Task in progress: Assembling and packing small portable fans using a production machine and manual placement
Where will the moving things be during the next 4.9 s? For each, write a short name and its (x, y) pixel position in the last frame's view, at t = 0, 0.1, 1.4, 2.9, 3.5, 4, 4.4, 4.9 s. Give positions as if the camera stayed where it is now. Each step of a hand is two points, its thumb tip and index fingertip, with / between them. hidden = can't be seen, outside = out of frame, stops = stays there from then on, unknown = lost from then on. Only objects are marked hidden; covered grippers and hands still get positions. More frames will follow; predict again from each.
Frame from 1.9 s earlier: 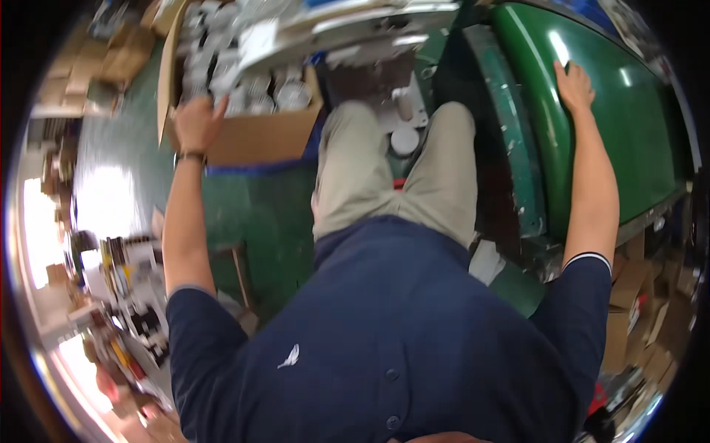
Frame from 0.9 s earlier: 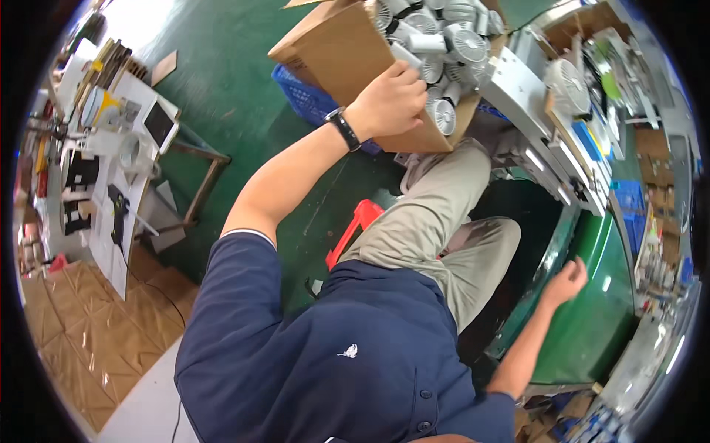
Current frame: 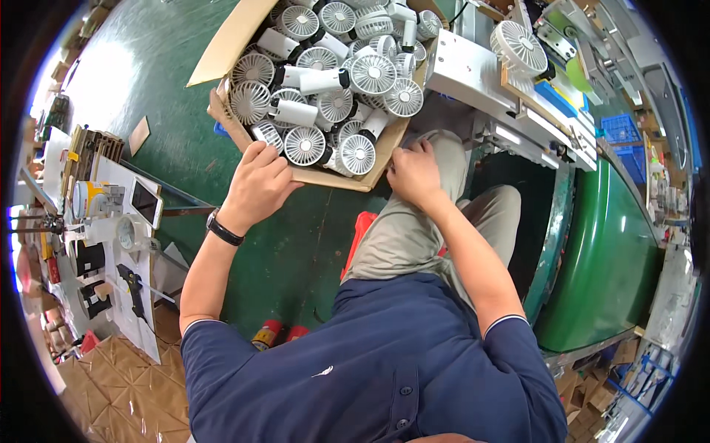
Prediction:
cardboard box of white portable fans: (324, 86) (326, 89) (330, 62) stops
roll of clear packing tape: (131, 234) (131, 234) (131, 234) (132, 236) (351, 195) (597, 199) (592, 190) (574, 186)
crumpled wad of clear tape: hidden hidden hidden hidden (296, 245) (570, 182) (550, 170) (550, 160)
left hand: (296, 180)/(286, 179) (297, 180)/(287, 176) (395, 176)/(389, 144) (153, 229)/(128, 238) (314, 258)/(297, 204) (581, 208)/(577, 137) (567, 170)/(546, 143) (554, 153)/(532, 138)
right hand: (393, 164)/(402, 162) (392, 171)/(399, 168) (450, 201)/(442, 192) (480, 217)/(475, 214) (496, 230)/(508, 200) (588, 202)/(607, 176) (588, 188)/(604, 172) (571, 188)/(585, 170)

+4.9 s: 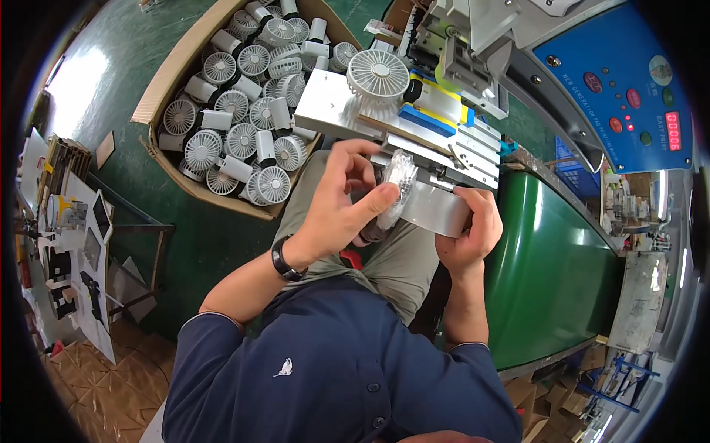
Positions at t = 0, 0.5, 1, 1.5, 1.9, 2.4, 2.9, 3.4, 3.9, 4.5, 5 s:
roll of clear packing tape: (436, 209) (443, 203) (528, 137) (525, 131) (521, 133) (522, 135) (523, 137) hidden hidden (524, 137) (538, 153)
crumpled wad of clear tape: (396, 186) (405, 193) (386, 66) (396, 52) (402, 52) (405, 51) (406, 51) (407, 51) (409, 53) (410, 53) (400, 63)
left hand: (393, 179)/(382, 166) (411, 215)/(394, 183) (399, 73)/(371, 47) (412, 71)/(383, 48) (413, 69)/(386, 46) (414, 66)/(390, 43) (413, 66)/(389, 47) (415, 64)/(390, 48) (413, 65)/(391, 48) (412, 63)/(393, 46) (406, 75)/(383, 55)
right hand: (445, 210)/(457, 191) (446, 201)/(452, 177) (524, 143)/(521, 134) (521, 134)/(517, 131) stops

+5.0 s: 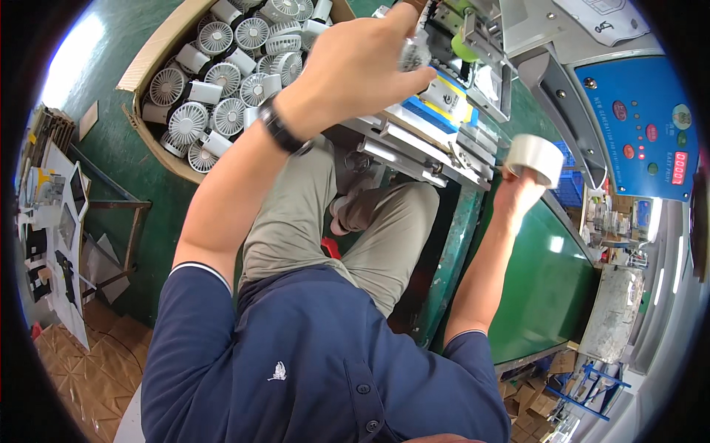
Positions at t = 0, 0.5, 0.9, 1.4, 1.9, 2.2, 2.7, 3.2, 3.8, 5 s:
roll of clear packing tape: (534, 161) (447, 242) (447, 240) (468, 250) (524, 153) (507, 133) (503, 133) (506, 136) (504, 135) (521, 139)
crumpled wad of clear tape: (414, 52) (235, 208) (247, 199) (292, 174) (400, 46) (418, 47) (417, 50) hidden hidden (399, 39)
left hand: (419, 65)/(397, 41) (246, 210)/(233, 190) (260, 198)/(254, 175) (307, 186)/(291, 141) (418, 86)/(418, 35) (431, 66)/(422, 36) (429, 64)/(417, 40) (427, 61)/(414, 44) (429, 65)/(417, 46) (410, 53)/(399, 30)
right hand: (535, 156)/(533, 149) (442, 227)/(441, 207) (444, 225)/(447, 209) (483, 233)/(477, 208) (530, 163)/(528, 151) (513, 142)/(513, 136) (509, 142)/(512, 135) (510, 142)/(514, 136) (508, 144)/(510, 139) (520, 141)/(518, 135)

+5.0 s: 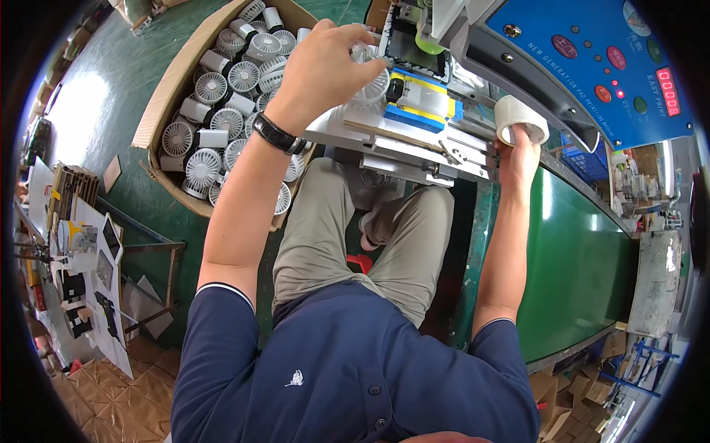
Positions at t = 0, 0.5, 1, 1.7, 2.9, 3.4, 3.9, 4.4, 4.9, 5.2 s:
roll of clear packing tape: (520, 121) (518, 122) (520, 123) (520, 122) (524, 115) (511, 109) (505, 113) stops
crumpled wad of clear tape: (365, 54) (369, 52) (372, 50) (374, 49) (327, 55) hidden hidden hidden hidden hidden
left hand: (378, 65)/(364, 45) (380, 63)/(371, 45) (380, 58)/(372, 52) (380, 60)/(370, 50) (349, 50)/(336, 20) (390, 49)/(377, 26) (396, 56)/(391, 37) (398, 60)/(390, 39) (398, 60)/(390, 52) (394, 59)/(386, 49)

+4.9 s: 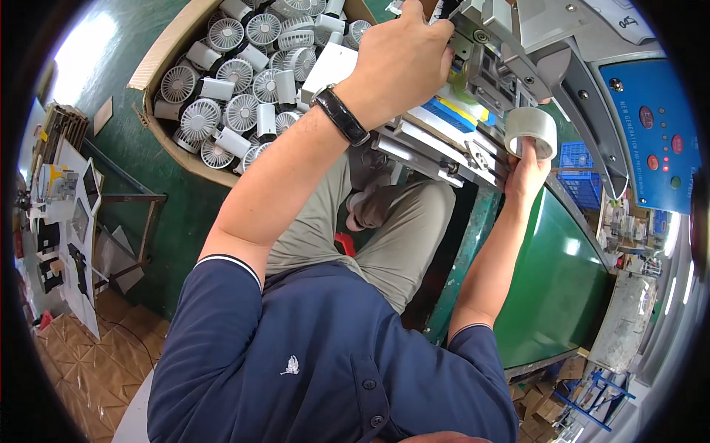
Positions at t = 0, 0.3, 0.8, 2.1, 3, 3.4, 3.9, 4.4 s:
roll of clear packing tape: (530, 133) (529, 133) (554, 139) (530, 128) (529, 127) (522, 127) (548, 138) (540, 135)
crumpled wad of clear tape: hidden hidden hidden hidden hidden (416, 23) (407, 6) (423, 19)
left hand: (445, 49)/(439, 39) (443, 47)/(436, 35) (432, 30)/(436, 7) (404, 54)/(404, 43) (404, 55)/(400, 43) (418, 33)/(408, 16) (435, 12)/(403, 1) (446, 35)/(442, 6)
right hand: (530, 135)/(529, 132) (527, 136)/(527, 132) (550, 143)/(549, 132) (525, 131)/(529, 130) (525, 130)/(529, 130) (530, 131)/(530, 129) (553, 146)/(553, 136) (541, 144)/(548, 134)

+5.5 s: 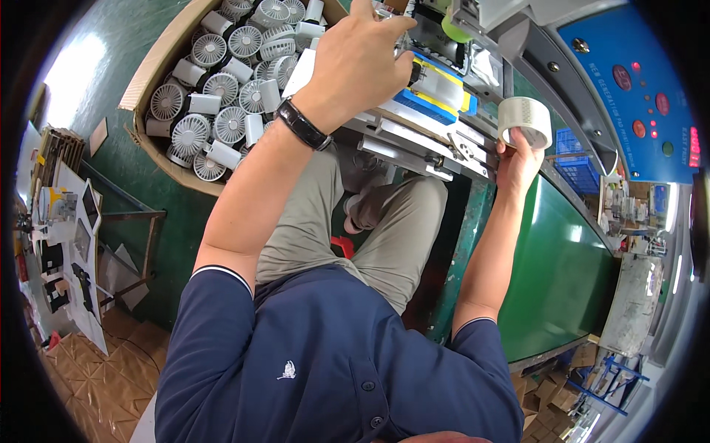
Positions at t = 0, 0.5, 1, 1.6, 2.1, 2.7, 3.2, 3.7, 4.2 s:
crumpled wad of clear tape: (397, 39) hidden hidden (396, 42) (395, 39) (373, 30) (371, 32) (374, 30) (376, 27)
left hand: (405, 51)/(403, 19) (408, 51)/(409, 31) (403, 55)/(408, 25) (399, 53)/(405, 27) (398, 52)/(404, 26) (378, 36)/(391, 9) (375, 41)/(386, 16) (375, 41)/(388, 18) (381, 38)/(396, 16)
right hand: (516, 128)/(527, 118) (516, 130)/(526, 120) (515, 131)/(525, 121) (507, 127)/(514, 119) (507, 127)/(515, 119) (530, 132)/(531, 129) stops

